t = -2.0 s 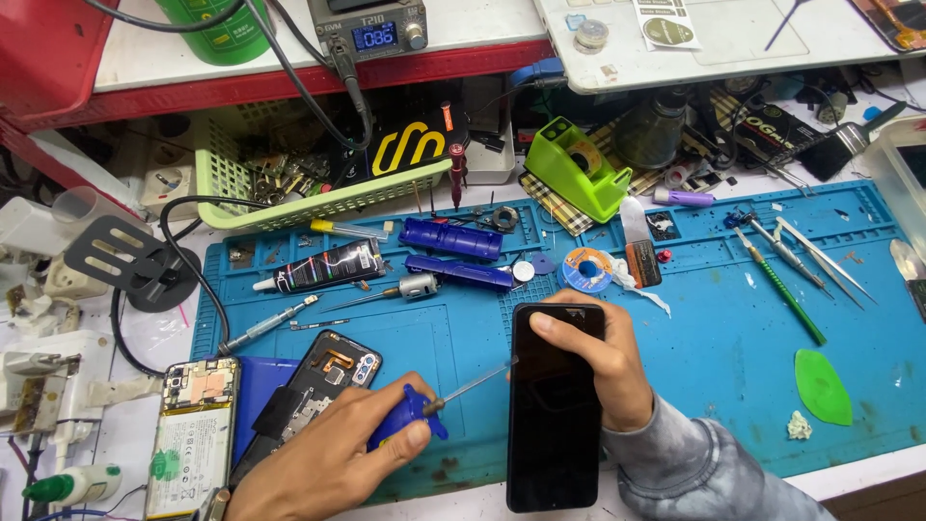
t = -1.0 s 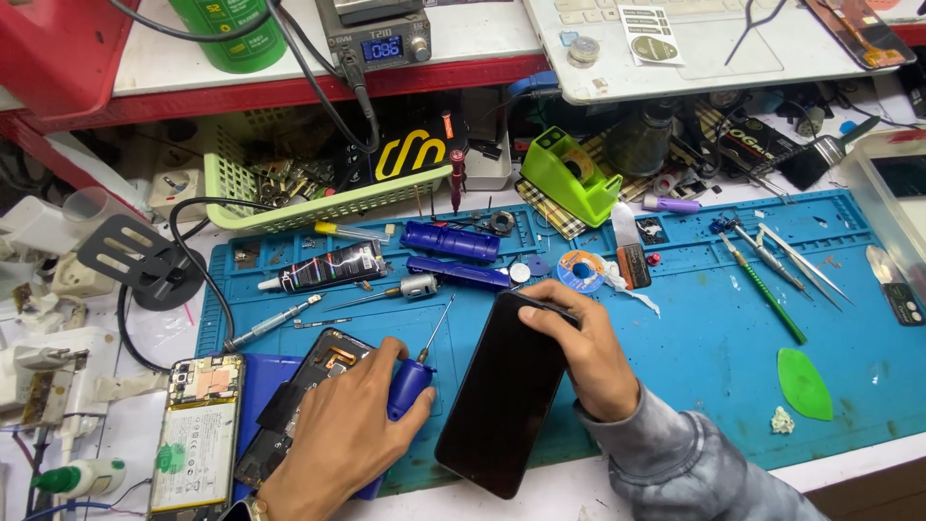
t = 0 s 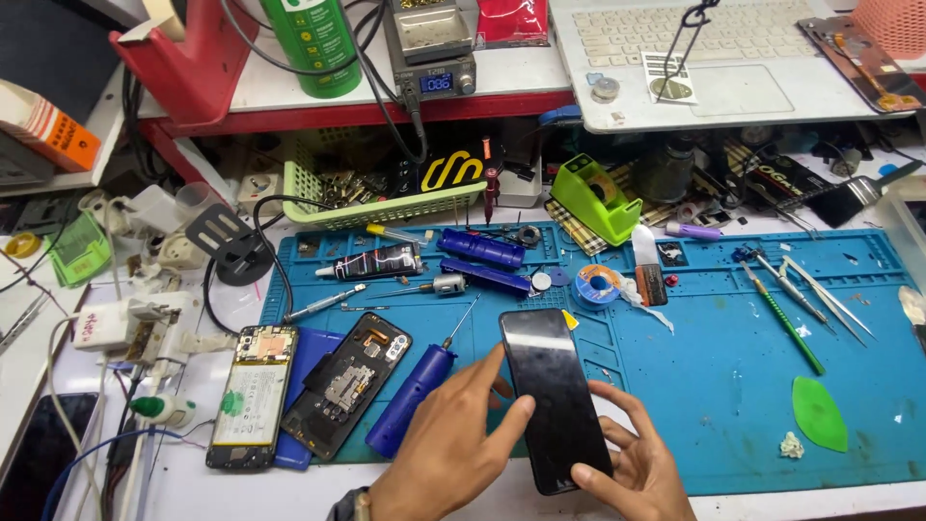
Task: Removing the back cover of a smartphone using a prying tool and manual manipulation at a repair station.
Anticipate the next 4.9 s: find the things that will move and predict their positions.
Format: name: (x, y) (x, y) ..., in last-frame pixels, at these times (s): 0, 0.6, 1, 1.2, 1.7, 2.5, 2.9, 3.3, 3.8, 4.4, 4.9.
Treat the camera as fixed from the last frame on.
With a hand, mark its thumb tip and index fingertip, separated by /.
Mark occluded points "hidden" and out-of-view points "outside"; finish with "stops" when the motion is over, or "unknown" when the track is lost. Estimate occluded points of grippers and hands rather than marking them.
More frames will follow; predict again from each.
black smartphone: (556, 401) (553, 379) (552, 381) (550, 380) (548, 380) (609, 379) (670, 382) stops
left hand: (530, 398)/(519, 350) (542, 381)/(523, 337) (543, 379)/(514, 333) (542, 377)/(516, 327) (544, 378)/(514, 328) (606, 390)/(568, 326) (666, 397)/(630, 344) (682, 410)/(663, 367) (676, 415)/(670, 385) (674, 406)/(672, 392) (674, 421)/(674, 399)
right hand: (574, 458)/(591, 381) (567, 421)/(590, 355) (567, 410)/(583, 356) (568, 408)/(582, 357) (566, 411)/(582, 356) (637, 412)/(649, 358) (703, 410)/(706, 368) (703, 416)/(717, 376) (686, 415)/(709, 381) (688, 419)/(703, 383) (696, 415)/(705, 381)

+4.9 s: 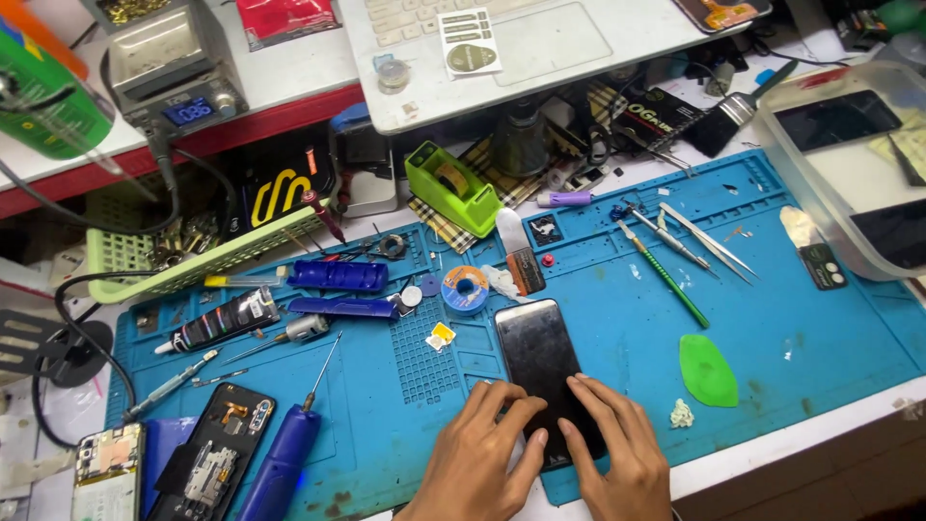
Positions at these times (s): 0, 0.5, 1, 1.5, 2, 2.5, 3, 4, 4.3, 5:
red-edged smartphone with purple screen: (893, 234) (893, 234) (893, 234) (893, 234) (902, 230) (855, 231) (905, 196) (505, 474) (468, 493) (446, 430)
left hand: (543, 431)/(545, 403) (541, 429)/(541, 411) (563, 423)/(557, 405) (591, 388)/(589, 386) (604, 415)/(609, 391) (656, 412)/(662, 386) (674, 384)/(677, 360) (481, 440)/(449, 404) (400, 467)/(389, 431) (299, 489)/(259, 455)
right hand: (567, 417)/(570, 378) (554, 425)/(549, 377) (593, 431)/(575, 398) (634, 440)/(610, 428) (911, 244)/(895, 213) (889, 265)/(865, 212) outside (564, 502)/(548, 418) outside/(491, 491) (444, 482)/(466, 419)

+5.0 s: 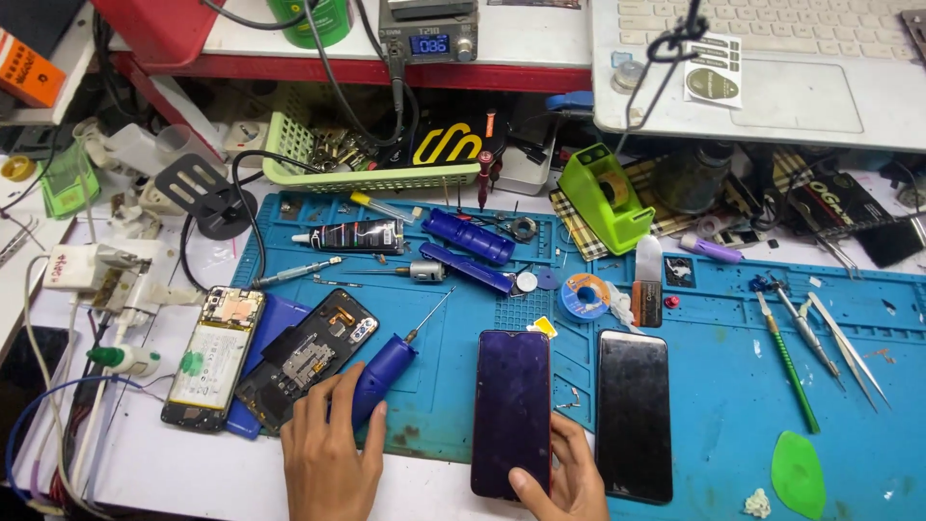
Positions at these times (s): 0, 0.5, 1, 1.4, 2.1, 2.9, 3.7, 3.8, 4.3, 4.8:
blue rotary tool with metal needle: (379, 376) (402, 414) stops
red-edged smartphone with purple screen: (512, 414) (512, 408) (514, 410) (508, 402) (502, 401) (486, 403) stops
black phone back cover: (307, 360) (322, 344) (276, 343) (313, 363) (320, 386) (279, 385) stops
opened smartphone with exposed battery: (213, 359) (213, 359) (213, 359) (213, 359) (213, 359) (213, 359) (172, 369) (98, 383) (23, 443) (61, 449)
flat blue rectangular pad: (275, 330) (275, 330) (275, 330) (275, 330) (275, 330) (275, 330) (275, 330) (275, 330) (246, 361) (219, 345)
left hand: (381, 408)/(360, 365) (339, 391)/(300, 334) (289, 383)/(237, 325) (331, 399)/(279, 342) (336, 425)/(336, 357) (216, 439)/(186, 357) (149, 388)/(155, 364) (46, 399)/(64, 381) outside (18, 459)/(45, 431)
right hand: (510, 461)/(539, 413) (510, 464)/(542, 413) (516, 468)/(547, 417) (511, 461)/(545, 411) (498, 439)/(549, 403) (488, 457)/(514, 434) (216, 485)/(225, 453) (223, 479)/(221, 455) (230, 442)/(222, 402) (207, 399)/(191, 382)

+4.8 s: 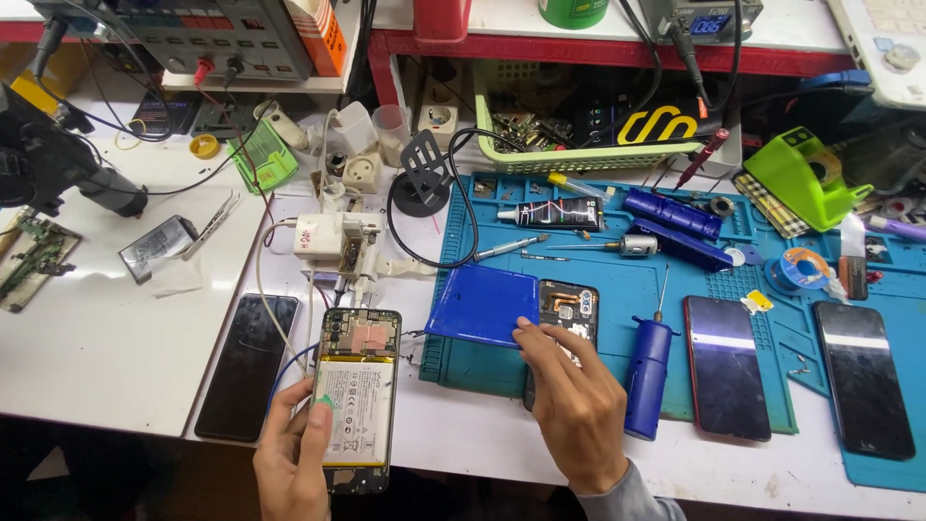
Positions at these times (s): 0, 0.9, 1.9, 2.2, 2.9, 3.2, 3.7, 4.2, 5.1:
opened smartphone with exposed battery: (354, 401) (467, 378) (493, 358) stops
flat blue rectangular pad: (483, 307) (559, 316) (570, 337) stops
small black phone part: hidden hidden (467, 322) (468, 330) (621, 385) (613, 415) (453, 428) (380, 415) (258, 393)
left hand: (321, 408)/(321, 386) (433, 376)/(443, 360) (452, 332)/(460, 313) (460, 330)/(458, 325) (615, 384)/(606, 392) (603, 413)/(594, 422) (446, 424)/(448, 429) (244, 407)/(249, 410) (490, 380)/(481, 366)
right hand: (528, 348)/(518, 331) (610, 373)/(608, 354) (596, 419)/(595, 390) (599, 422)/(595, 392) (631, 417)/(643, 390) (613, 425)/(614, 410) (495, 441)/(499, 440) (540, 445)/(538, 451) (580, 443)/(582, 440)

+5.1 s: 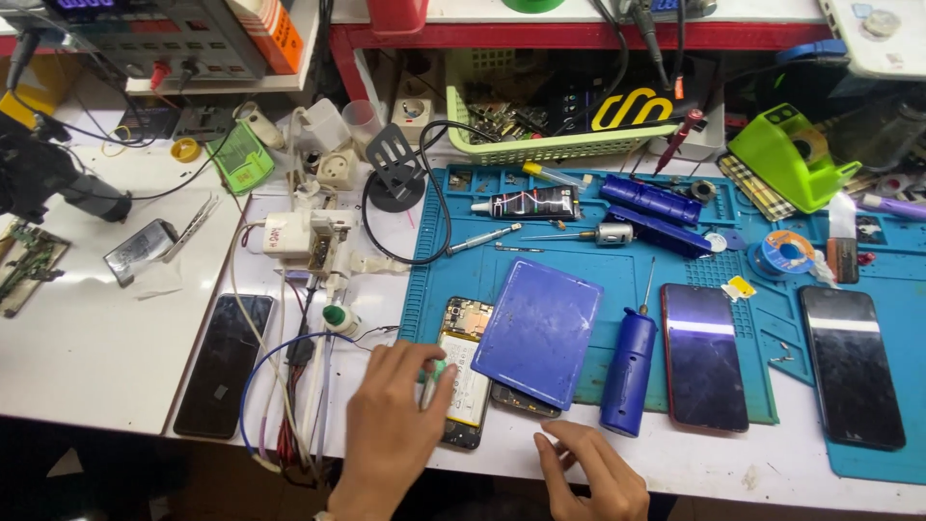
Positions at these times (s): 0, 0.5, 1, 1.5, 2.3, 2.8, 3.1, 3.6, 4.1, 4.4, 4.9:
blue rotary tool with metal needle: (629, 372) (629, 372) (629, 372) (629, 372) (629, 372) (629, 372) (629, 372) (615, 366) (567, 348) (405, 309) (388, 314)
flat blue rectangular pad: (538, 333) (534, 331) (534, 329) (629, 357) (906, 394) outside outside outside outside stops
left hand: (451, 373)/(444, 359) (501, 358)/(481, 324) (499, 347)/(488, 333) (588, 375)/(564, 350) (581, 363)/(569, 350) (606, 365)/(595, 355) (625, 361)/(628, 362) (648, 383)/(595, 324) (598, 361)/(556, 301) (432, 310)/(392, 280) (414, 317)/(378, 286)
right hand: (539, 435)/(540, 432) (545, 451)/(560, 398) (557, 462)/(562, 414) (720, 439)/(693, 389) outside outside outside outside (708, 388)/(732, 339) (674, 366)/(698, 312) (666, 341)/(674, 330)

